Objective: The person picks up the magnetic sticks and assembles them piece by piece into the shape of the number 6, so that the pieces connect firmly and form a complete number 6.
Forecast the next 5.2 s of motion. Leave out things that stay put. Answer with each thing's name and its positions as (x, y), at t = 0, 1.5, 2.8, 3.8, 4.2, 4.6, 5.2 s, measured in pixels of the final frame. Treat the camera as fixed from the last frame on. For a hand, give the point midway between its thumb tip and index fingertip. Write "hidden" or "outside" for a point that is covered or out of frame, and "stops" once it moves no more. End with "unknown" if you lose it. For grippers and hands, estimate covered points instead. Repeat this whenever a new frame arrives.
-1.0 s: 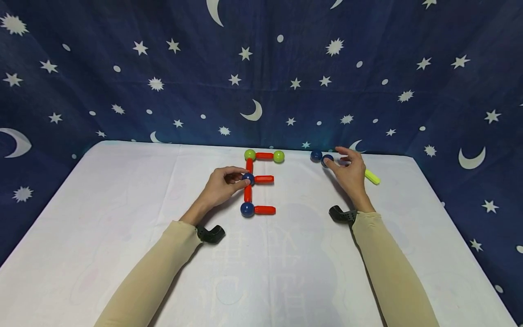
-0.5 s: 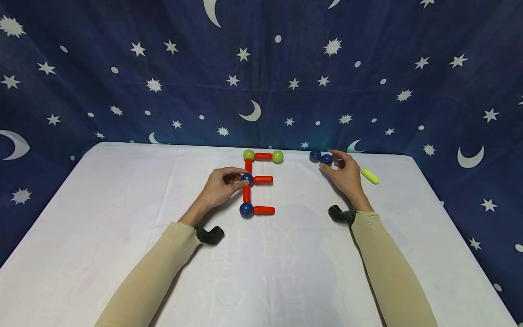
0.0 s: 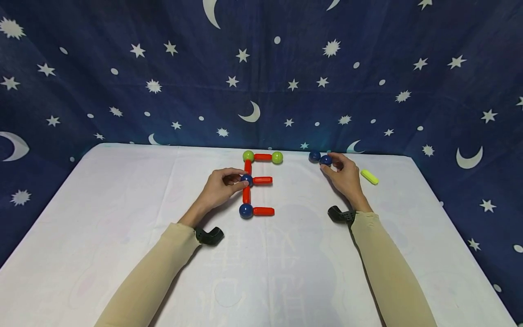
blue magnetic ball: (326, 161) (329, 156) (304, 161) (293, 169) (287, 174) (283, 177) (280, 179)
right hand: (328, 160) (331, 154) (306, 160) (292, 169) (286, 175) (283, 178) (280, 180)

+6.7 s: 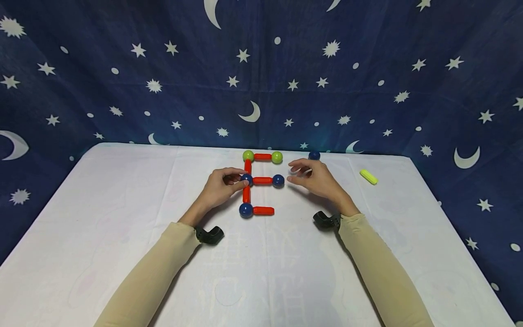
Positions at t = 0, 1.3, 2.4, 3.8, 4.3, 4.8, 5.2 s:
yellow-green magnetic stick: (369, 176) hidden (366, 173) (361, 169) (348, 166) (341, 165) (336, 166)
right hand: (291, 173) (346, 158) (366, 168) (361, 162) (348, 157) (340, 158) (335, 160)

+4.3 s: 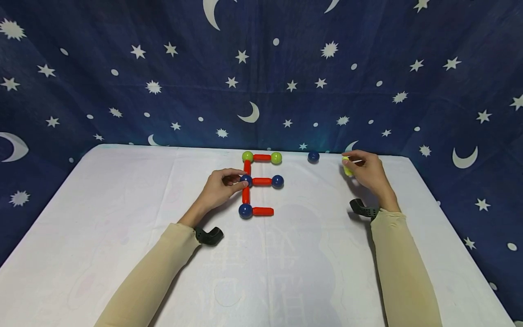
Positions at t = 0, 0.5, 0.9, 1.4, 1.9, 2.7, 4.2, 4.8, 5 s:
yellow-green magnetic stick: (347, 166) (340, 166) (335, 166) (328, 169) (321, 173) (311, 181) (291, 190) (286, 193) (285, 194)
right hand: (347, 158) (339, 158) (334, 160) (326, 164) (319, 169) (309, 178) (288, 187) (283, 191) (282, 192)

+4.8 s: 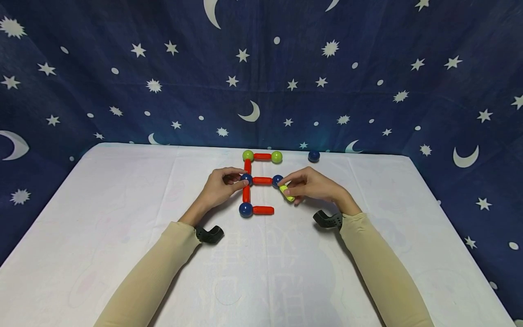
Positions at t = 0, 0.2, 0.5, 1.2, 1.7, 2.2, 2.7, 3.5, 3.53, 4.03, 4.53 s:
right hand: (284, 190) (283, 191) (280, 191) (277, 192) (279, 191) (280, 191) (286, 185) (312, 156) stops

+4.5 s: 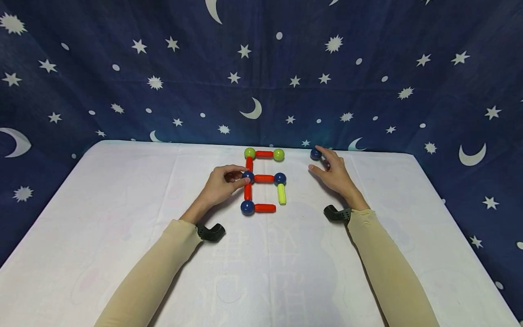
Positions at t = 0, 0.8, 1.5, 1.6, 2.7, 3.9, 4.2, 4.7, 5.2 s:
blue magnetic ball: (315, 154) (315, 161) (310, 162) (306, 163) (289, 193) (285, 209) stops
right hand: (316, 156) (314, 161) (309, 160) (306, 162) (290, 195) (286, 209) stops

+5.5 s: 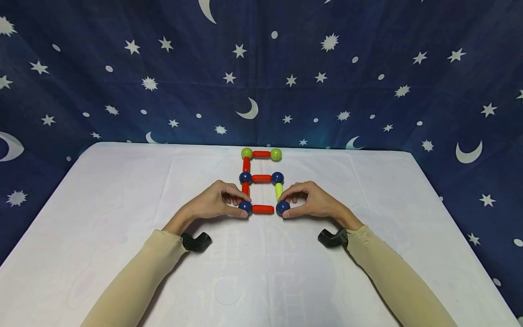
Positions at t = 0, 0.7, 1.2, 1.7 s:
right hand: (283, 209) (282, 209) (287, 184) (280, 175)

